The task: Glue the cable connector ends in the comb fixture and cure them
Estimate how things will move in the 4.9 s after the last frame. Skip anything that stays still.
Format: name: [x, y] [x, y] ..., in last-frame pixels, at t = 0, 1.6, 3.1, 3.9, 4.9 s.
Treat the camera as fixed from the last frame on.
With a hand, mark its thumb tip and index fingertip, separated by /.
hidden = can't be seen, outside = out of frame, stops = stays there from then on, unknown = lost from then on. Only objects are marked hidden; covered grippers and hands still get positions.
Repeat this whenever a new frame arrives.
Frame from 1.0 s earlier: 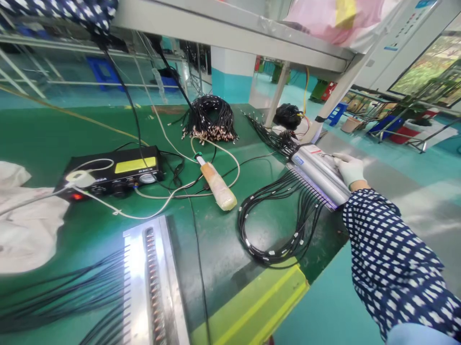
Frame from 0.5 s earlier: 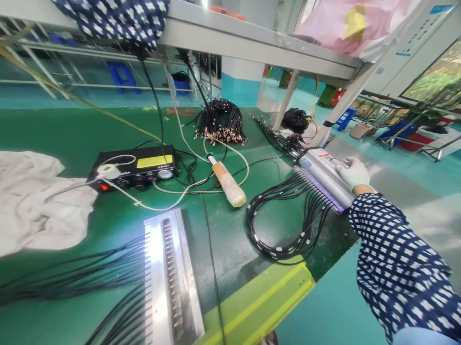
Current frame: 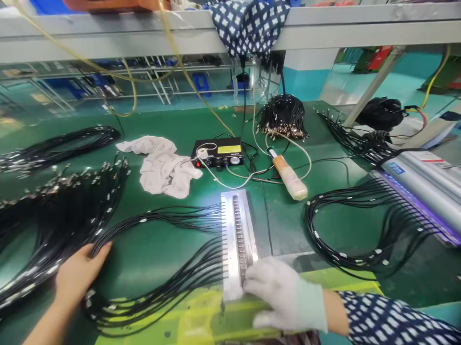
slotted metal clamp plate: [239, 241] [239, 164] [235, 161] stops
bundle of black cables: [97, 287] [141, 220] [104, 269] [79, 280] [91, 260]
left hand: [110, 240]/[101, 254] [154, 233]/[151, 218] [187, 205]/[169, 213] [182, 277]/[182, 246] [186, 253]/[171, 272]
right hand: [250, 323]/[248, 289] [227, 140]/[228, 134] [246, 228]/[249, 207] stops

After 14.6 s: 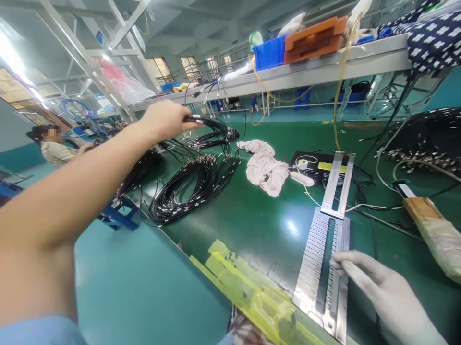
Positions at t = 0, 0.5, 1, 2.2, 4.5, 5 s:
bundle of black cables: [203, 122] [254, 265] [276, 253] [303, 257] [316, 246] [295, 276]
left hand: [204, 127]/[189, 128] [246, 285]/[234, 287] [238, 295]/[247, 276] [290, 175]/[299, 162] [246, 220]/[265, 223] [223, 204]/[224, 213]
right hand: [341, 260]/[333, 260] [286, 217]/[265, 231] [264, 195]/[266, 206] [300, 216]/[278, 216] unknown

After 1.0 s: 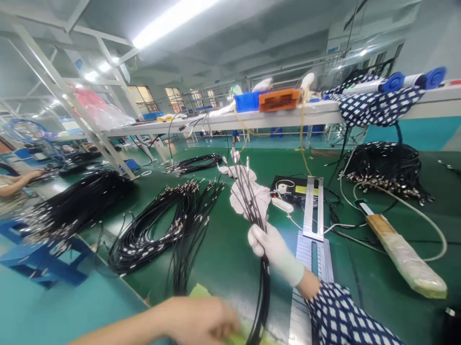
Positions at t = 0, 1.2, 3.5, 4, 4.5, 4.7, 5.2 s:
bundle of black cables: [264, 292] [290, 293] [302, 275] [286, 316] [239, 293] [218, 282] [234, 264]
left hand: outside/[234, 328] [269, 209]/[276, 193] [230, 254]/[250, 255] [205, 238]/[206, 249] unknown
right hand: [248, 225]/[251, 236] [283, 246]/[263, 247] unknown

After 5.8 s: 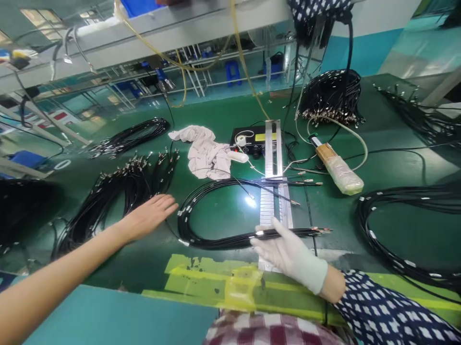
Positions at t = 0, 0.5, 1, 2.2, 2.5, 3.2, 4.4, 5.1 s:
bundle of black cables: [187, 228] [185, 220] [195, 206] [172, 222] [186, 208] [198, 199] [197, 201] [202, 199]
left hand: [162, 215]/[178, 213] [247, 185]/[245, 184] [277, 194]/[276, 184] [258, 202]/[261, 200] [262, 196]/[263, 197] [256, 193]/[263, 193] [258, 198]/[265, 196] [260, 199]/[267, 198]
right hand: [270, 218]/[257, 227] [262, 254]/[256, 236] [264, 239]/[266, 234] [294, 205]/[289, 206] [301, 194]/[296, 195] stops

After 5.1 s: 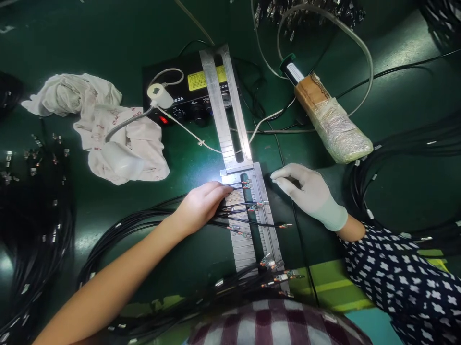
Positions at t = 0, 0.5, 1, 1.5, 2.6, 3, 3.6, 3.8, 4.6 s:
bundle of black cables: [92, 264] [85, 280] [59, 328] [51, 337] [69, 300] [72, 299] [74, 298] [71, 301] [73, 302]
left hand: [223, 196]/[233, 190] [223, 198]/[235, 188] [220, 211]/[222, 206] [208, 226]/[210, 226] [211, 202]/[223, 197] [214, 204]/[226, 197] [213, 205]/[228, 195] [213, 212]/[225, 198] [203, 209]/[205, 207]
right hand: [277, 178]/[272, 180] [277, 178]/[271, 179] [273, 190]/[265, 188] [277, 206]/[266, 204] [276, 194]/[268, 195] stops

